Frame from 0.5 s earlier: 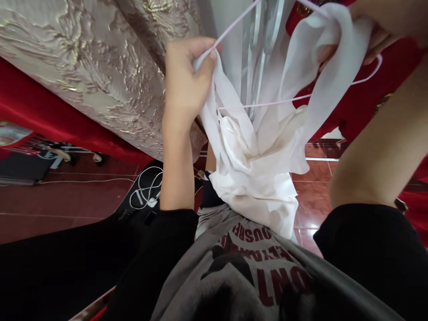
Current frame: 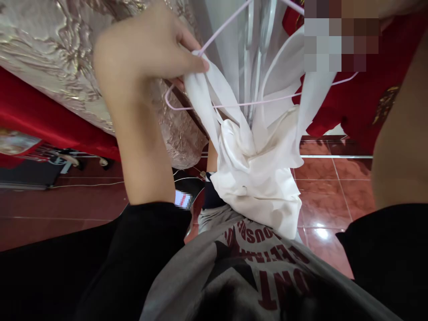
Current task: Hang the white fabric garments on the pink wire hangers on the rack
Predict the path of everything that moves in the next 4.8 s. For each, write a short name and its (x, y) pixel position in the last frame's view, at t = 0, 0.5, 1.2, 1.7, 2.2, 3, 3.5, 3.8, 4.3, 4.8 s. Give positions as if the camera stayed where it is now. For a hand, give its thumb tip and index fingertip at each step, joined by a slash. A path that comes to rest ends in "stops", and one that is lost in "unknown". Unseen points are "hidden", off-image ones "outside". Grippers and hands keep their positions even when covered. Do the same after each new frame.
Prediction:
white fabric garment: (257, 160) (256, 160) (254, 159) (254, 158) (254, 158) (252, 157) (247, 162) (244, 166) (248, 165) (251, 165)
pink wire hanger: (266, 101) (259, 94) (263, 93) (263, 99) (263, 98) (260, 84) (262, 112) stops
left hand: (197, 69)/(204, 67) (194, 76)/(194, 80) (184, 74)/(198, 77) (181, 74)/(189, 78) (189, 79)/(204, 82) (215, 89)/(190, 46) unknown

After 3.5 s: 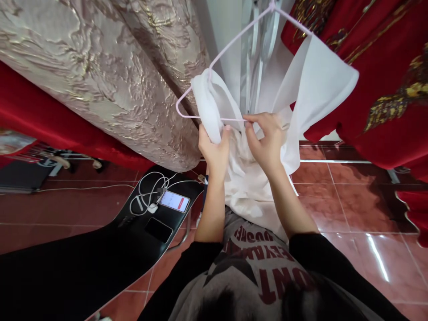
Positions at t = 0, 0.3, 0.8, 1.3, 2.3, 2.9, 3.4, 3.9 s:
white fabric garment: (249, 166) (246, 170) (250, 169) (253, 168) (262, 165) (260, 165) (262, 168) (258, 173)
pink wire hanger: (264, 118) (264, 119) (266, 116) (264, 116) (255, 118) (256, 119) (262, 117) (277, 114)
right hand: (249, 124)/(242, 121) (250, 124)/(244, 121) (251, 121)/(246, 120) (250, 121)/(245, 121) (299, 119)/(297, 115) (341, 76)/(328, 76) (393, 85)/(369, 81) (274, 107)/(276, 104)

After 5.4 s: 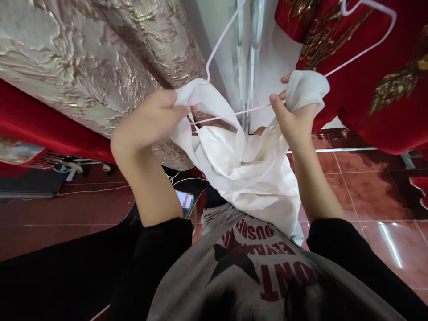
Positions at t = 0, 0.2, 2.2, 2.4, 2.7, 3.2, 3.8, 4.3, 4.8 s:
white fabric garment: (253, 169) (253, 168) (257, 160) (257, 162) (254, 162) (255, 158) (253, 160) (254, 163) (254, 164)
pink wire hanger: (274, 103) (274, 104) (267, 94) (267, 95) (266, 100) (266, 88) (266, 92) (266, 100) (263, 100)

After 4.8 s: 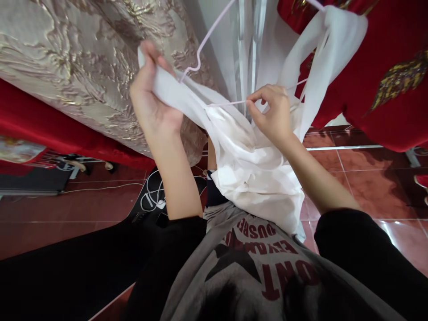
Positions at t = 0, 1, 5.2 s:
pink wire hanger: (265, 96) (245, 99) (261, 97)
left hand: (141, 54)/(149, 51) (199, 89)/(207, 98) (192, 55)/(189, 83)

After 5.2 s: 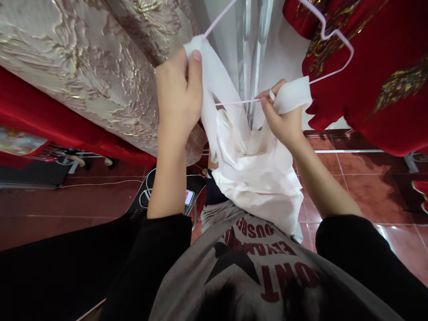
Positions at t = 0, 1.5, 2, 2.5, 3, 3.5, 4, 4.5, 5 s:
white fabric garment: (254, 162) (262, 157) (261, 160) (256, 159) (254, 161) stops
pink wire hanger: (264, 98) (271, 92) (274, 92) (267, 89) (274, 90) (272, 101) (270, 102) (270, 100) (265, 100)
left hand: (198, 54)/(194, 82) (201, 62)/(202, 83) (206, 79)/(193, 84) (210, 87)/(209, 73) (221, 103)/(197, 89) (223, 114)/(203, 108) unknown

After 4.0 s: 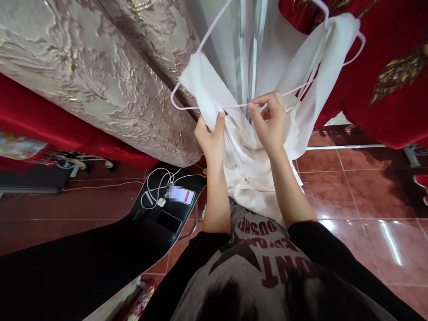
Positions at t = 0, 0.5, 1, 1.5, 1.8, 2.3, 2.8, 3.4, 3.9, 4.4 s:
white fabric garment: (252, 159) (253, 159) (251, 157) (258, 157) (259, 157) (259, 156) (262, 157) (257, 163) stops
pink wire hanger: (267, 99) (268, 97) (263, 98) (247, 103) (249, 103) (254, 103) (259, 101) (275, 100) (280, 95) (279, 95)
right hand: (250, 104)/(250, 107) (251, 102)/(253, 107) (249, 102)/(251, 104) (319, 91)/(342, 77) (283, 102)/(290, 100) (330, 77)/(336, 99) (417, 42)/(396, 30) (274, 88)/(278, 89) (277, 85)/(283, 83) (271, 91)/(274, 88)

